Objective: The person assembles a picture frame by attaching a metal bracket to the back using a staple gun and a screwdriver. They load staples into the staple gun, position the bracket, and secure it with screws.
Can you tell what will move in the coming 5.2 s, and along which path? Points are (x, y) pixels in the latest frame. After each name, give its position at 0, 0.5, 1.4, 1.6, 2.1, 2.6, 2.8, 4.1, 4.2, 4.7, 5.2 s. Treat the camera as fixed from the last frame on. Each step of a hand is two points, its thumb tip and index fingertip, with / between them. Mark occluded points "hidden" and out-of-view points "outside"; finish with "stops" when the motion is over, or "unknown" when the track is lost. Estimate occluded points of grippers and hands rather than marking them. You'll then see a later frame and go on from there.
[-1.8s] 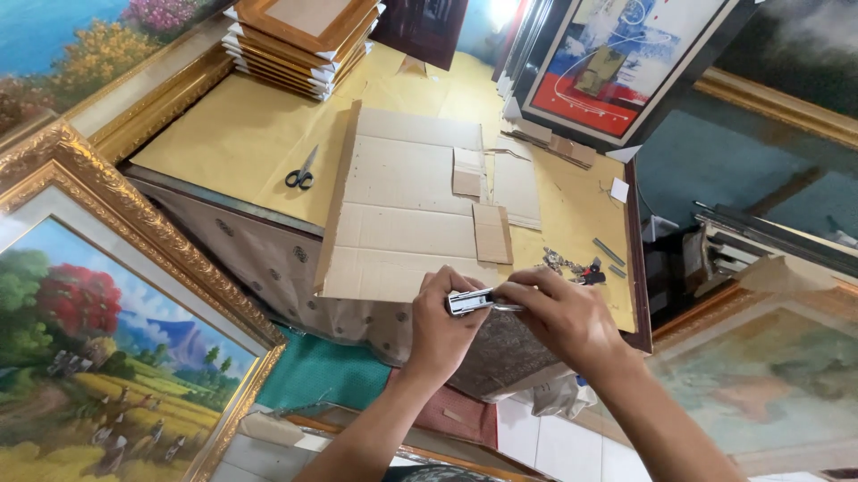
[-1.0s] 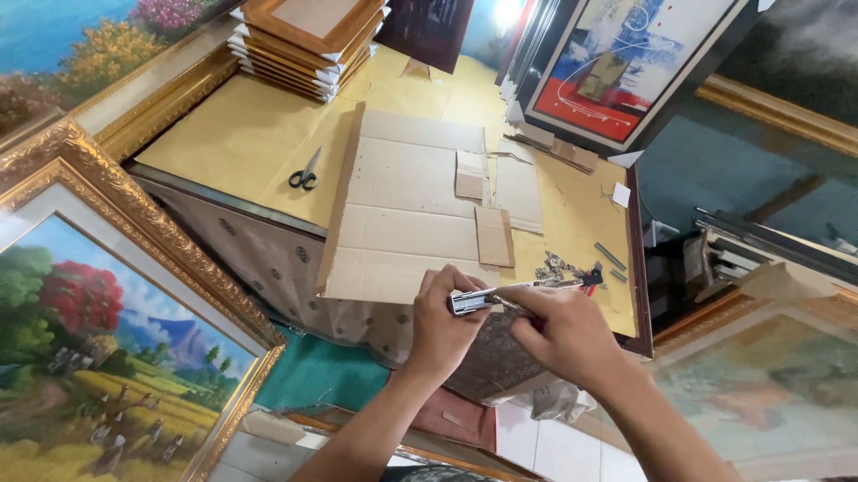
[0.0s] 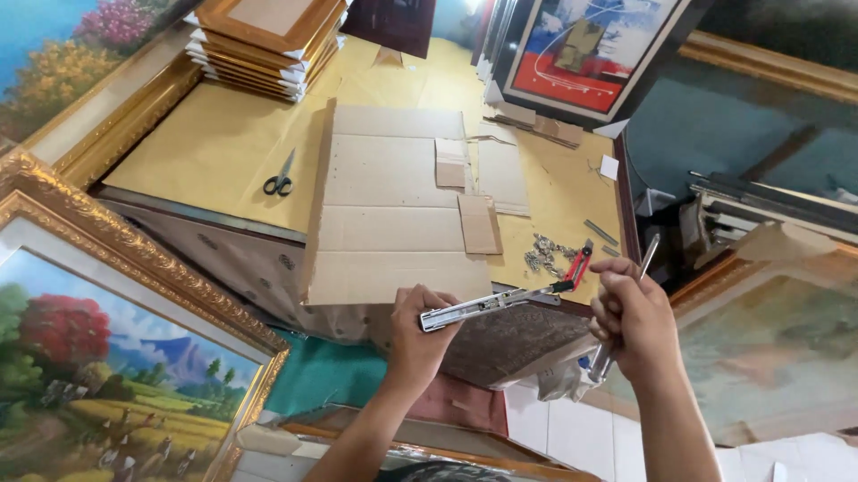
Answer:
silver staple gun: (476, 308) (480, 296) (531, 299) (523, 308) (543, 329) (525, 332) (524, 318) (363, 383) (333, 397) (316, 441) (351, 447)
clear-handled screwdriver: (625, 305) (623, 290) (684, 258) (720, 267) (619, 308) (633, 290) (659, 269) (532, 374) (523, 391) (481, 446) outside
short strip of staples: hidden hidden hidden (697, 246) (588, 310) (599, 292) (639, 274) hidden hidden hidden hidden
left hand: (465, 318)/(446, 312) (473, 306)/(464, 298) (525, 308)/(515, 301) (521, 315)/(511, 308) (539, 333)/(533, 324) (519, 338)/(513, 327) (518, 326)/(508, 317) (364, 391)/(353, 392) (332, 409)/(321, 414) (320, 447)/(303, 453) (352, 458)/(341, 455)
right hand: (604, 277)/(592, 268) (602, 288)/(596, 291) (660, 237)/(656, 236) (696, 243)/(693, 237) (595, 319)/(592, 310) (606, 301)/(602, 292) (643, 279)/(639, 277) (508, 370)/(520, 383) (493, 382)/(507, 396) (466, 450)/(472, 466) outside

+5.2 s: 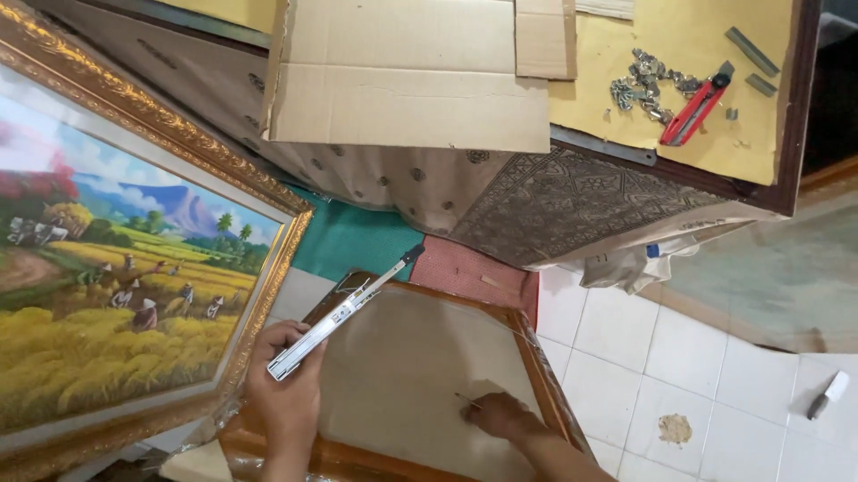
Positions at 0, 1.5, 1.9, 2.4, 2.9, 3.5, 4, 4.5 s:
silver staple gun: (322, 329) (262, 286) (286, 280) (250, 290) (210, 330) (175, 285) (145, 234) (154, 220)
clear-handled screwdriver: (476, 404) hidden hidden hidden hidden hidden (334, 175) (298, 176)
brown patterned tablecloth: (422, 185) (347, 176) (335, 181) (413, 177) (413, 177) (375, 171) (283, 101) (283, 101)
left hand: (325, 341)/(307, 338) (265, 296)/(247, 294) (289, 287)/(273, 287) (255, 295)/(236, 300) (210, 335)/(189, 342) (181, 290)/(157, 297) (152, 238)/(129, 237) (150, 222)/(143, 225)
right hand: (460, 409)/(475, 418) (446, 173)/(462, 172) (483, 194)/(479, 184) (468, 216)/(467, 218) (411, 207)/(410, 194) (379, 179)/(397, 194) (327, 187)/(337, 182) (295, 186)/(296, 177)

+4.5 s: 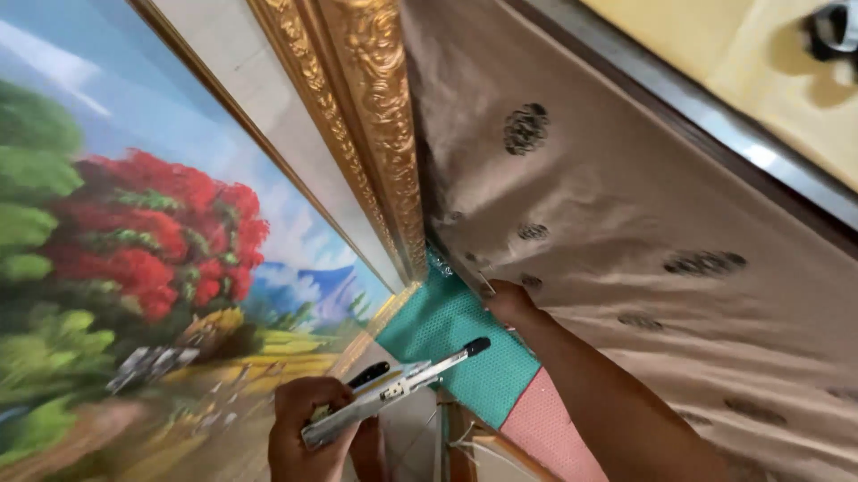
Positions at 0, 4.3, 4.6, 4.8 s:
silver staple gun: (369, 402) hidden hidden outside
left hand: (362, 404)/(347, 406) (509, 299)/(515, 285) (469, 343)/(463, 347) (439, 337)/(444, 339)

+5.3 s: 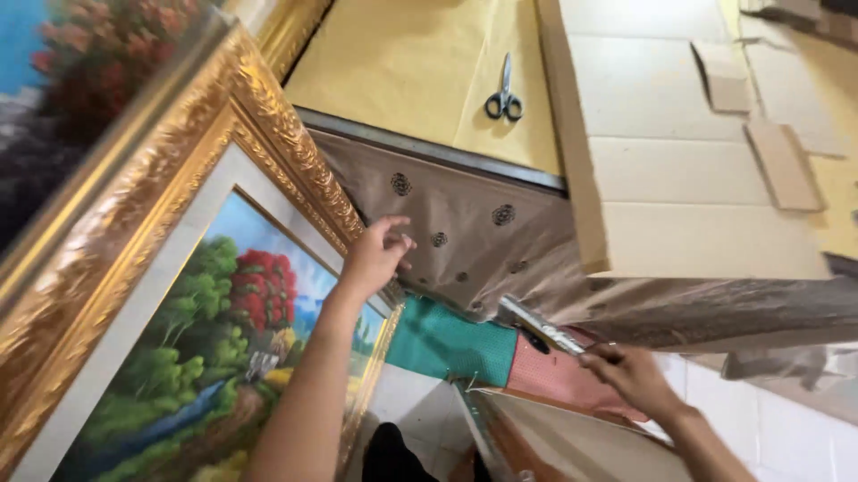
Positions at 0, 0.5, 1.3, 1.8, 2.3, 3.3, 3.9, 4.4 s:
silver staple gun: (539, 328) (613, 377) (777, 385) outside outside outside outside outside
clear-handled screwdriver: hidden (759, 396) outside outside outside outside outside outside
short strip of staples: hidden (555, 219) (828, 95) hidden hidden outside hidden hidden
left hand: (409, 243)/(412, 222) (554, 239)/(570, 219) (830, 137)/(840, 127) outside outside outside outside outside
right hand: (587, 362)/(585, 369) (698, 412)/(720, 420) outside outside outside outside outside outside

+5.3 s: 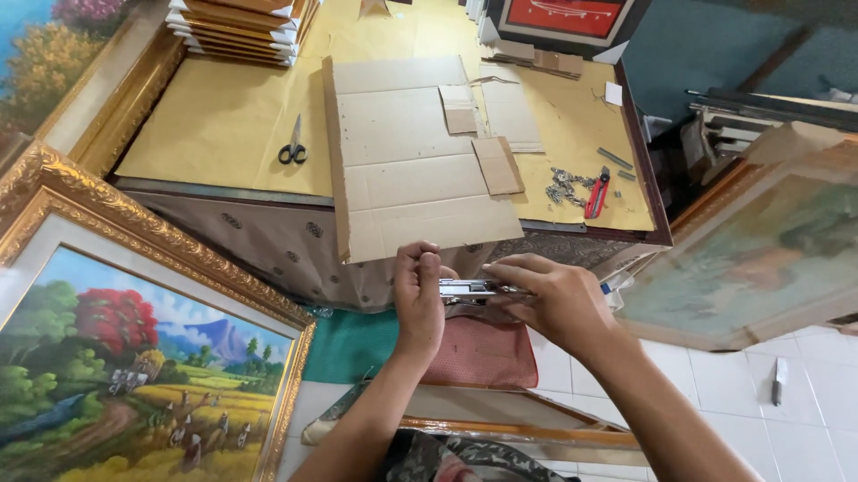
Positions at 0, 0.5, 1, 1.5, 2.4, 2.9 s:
silver staple gun: (469, 291) (472, 287) (470, 291) (492, 282) (605, 283) (589, 267)
clear-handled screwdriver: (543, 293) (543, 293) (537, 294) (583, 278) (729, 291) (663, 325)
left hand: (427, 253)/(433, 250) (438, 252)/(444, 247) (440, 251)/(445, 244) (510, 305)/(495, 259) (603, 297)/(604, 280) (592, 277)/(590, 265)
right hand: (498, 300)/(490, 275) (504, 300)/(497, 286) (503, 310)/(497, 289) (548, 285)/(536, 266) (683, 284)/(676, 275) (663, 288)/(673, 290)

